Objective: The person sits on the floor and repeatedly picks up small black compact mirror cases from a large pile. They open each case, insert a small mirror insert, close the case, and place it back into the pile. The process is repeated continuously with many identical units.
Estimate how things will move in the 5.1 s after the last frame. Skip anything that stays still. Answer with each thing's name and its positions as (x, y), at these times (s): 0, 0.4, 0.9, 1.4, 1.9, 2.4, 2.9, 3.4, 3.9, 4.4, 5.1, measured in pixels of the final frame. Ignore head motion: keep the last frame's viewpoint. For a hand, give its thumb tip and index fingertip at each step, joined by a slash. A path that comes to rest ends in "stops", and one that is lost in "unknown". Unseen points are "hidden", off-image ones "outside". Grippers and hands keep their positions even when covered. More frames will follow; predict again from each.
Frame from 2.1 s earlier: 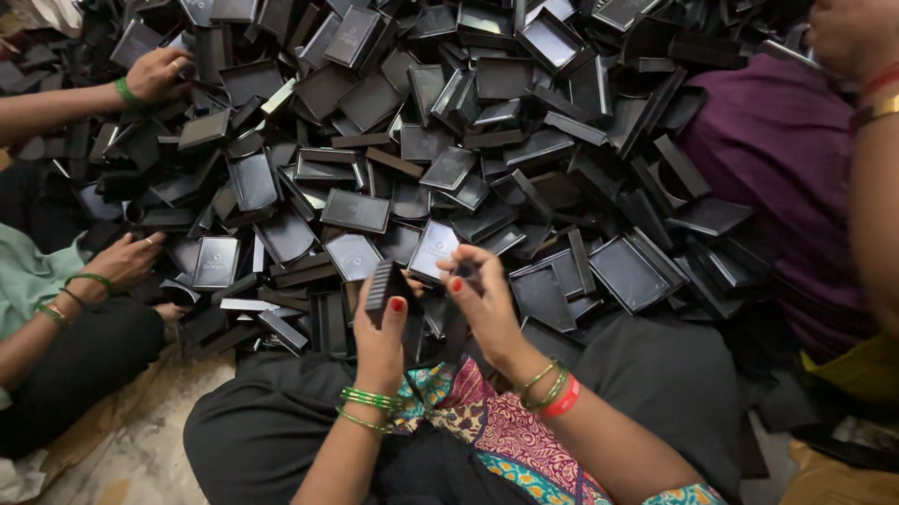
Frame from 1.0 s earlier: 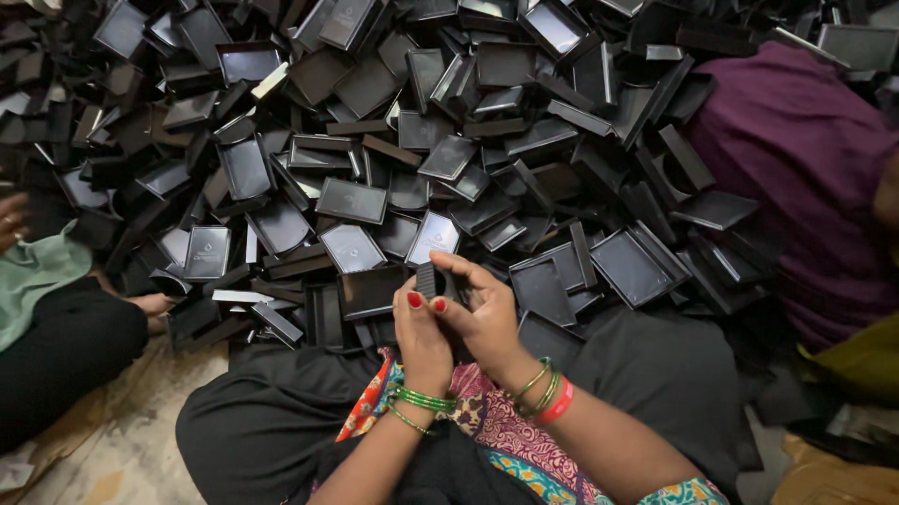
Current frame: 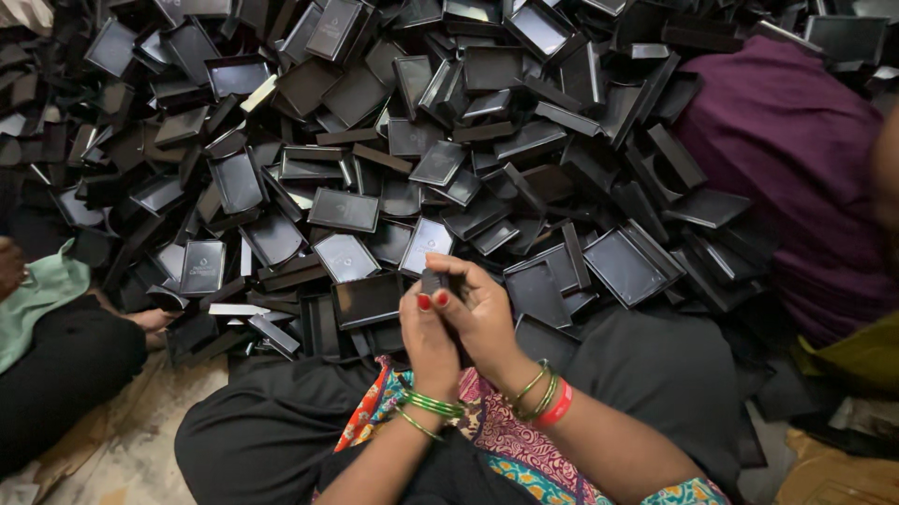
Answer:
black plastic case half: (448, 296) (435, 303) (438, 299) (445, 302) (451, 293) (423, 300) hidden hidden hidden hidden hidden
black case tray: (368, 300) (368, 300) (368, 300) (368, 300) (368, 300) (368, 300) (368, 300) (382, 297) (357, 355) (403, 398) (392, 305)
black case cover: hidden hidden hidden hidden hidden hidden hidden hidden hidden (479, 277) (460, 272)
left hand: (419, 298)/(432, 280) (374, 287)/(422, 271) (383, 296)/(430, 275) (393, 281)/(420, 267) (431, 285)/(433, 282) (374, 269)/(388, 284) (332, 281)/(337, 277) (382, 316)/(375, 266) (371, 363)/(366, 349) (411, 428)/(397, 365) (410, 303)/(392, 260)
right hand: (437, 295)/(431, 260) (417, 313)/(414, 270) (420, 315)/(421, 269) (447, 272)/(442, 279) (453, 266)/(469, 271) (431, 297)/(445, 285) (656, 231)/(628, 217) (454, 294)/(453, 247) (501, 236)/(498, 226) (464, 291)/(495, 263) (459, 282)/(447, 235)

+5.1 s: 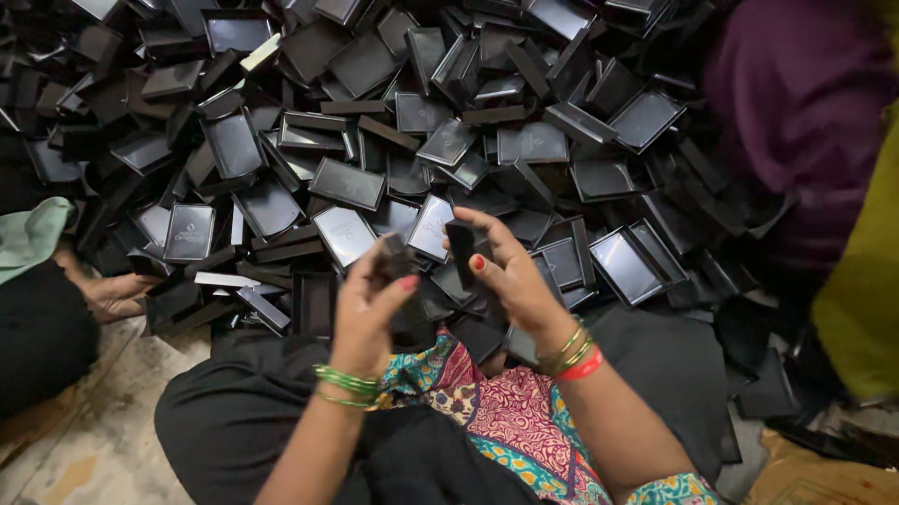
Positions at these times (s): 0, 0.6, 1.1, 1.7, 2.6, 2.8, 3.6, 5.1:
black case tray: (399, 285) (431, 272) (444, 266) (428, 275) (435, 272) (449, 297) hidden hidden
black case cover: (465, 257) (443, 278) (453, 276) (439, 283) (447, 278) (452, 308) hidden hidden
left hand: (411, 285)/(394, 239) (441, 288)/(418, 243) (448, 288)/(421, 238) (428, 293)/(403, 239) (422, 294)/(417, 273) (422, 309)/(420, 287) (431, 275)/(416, 256) (430, 255)/(391, 210)
right hand: (465, 266)/(453, 218) (452, 256)/(436, 225) (463, 260)/(451, 221) (447, 293)/(451, 238) (437, 303)/(444, 239) (445, 269)/(447, 256) (530, 217)/(535, 200) (509, 217)/(499, 206)

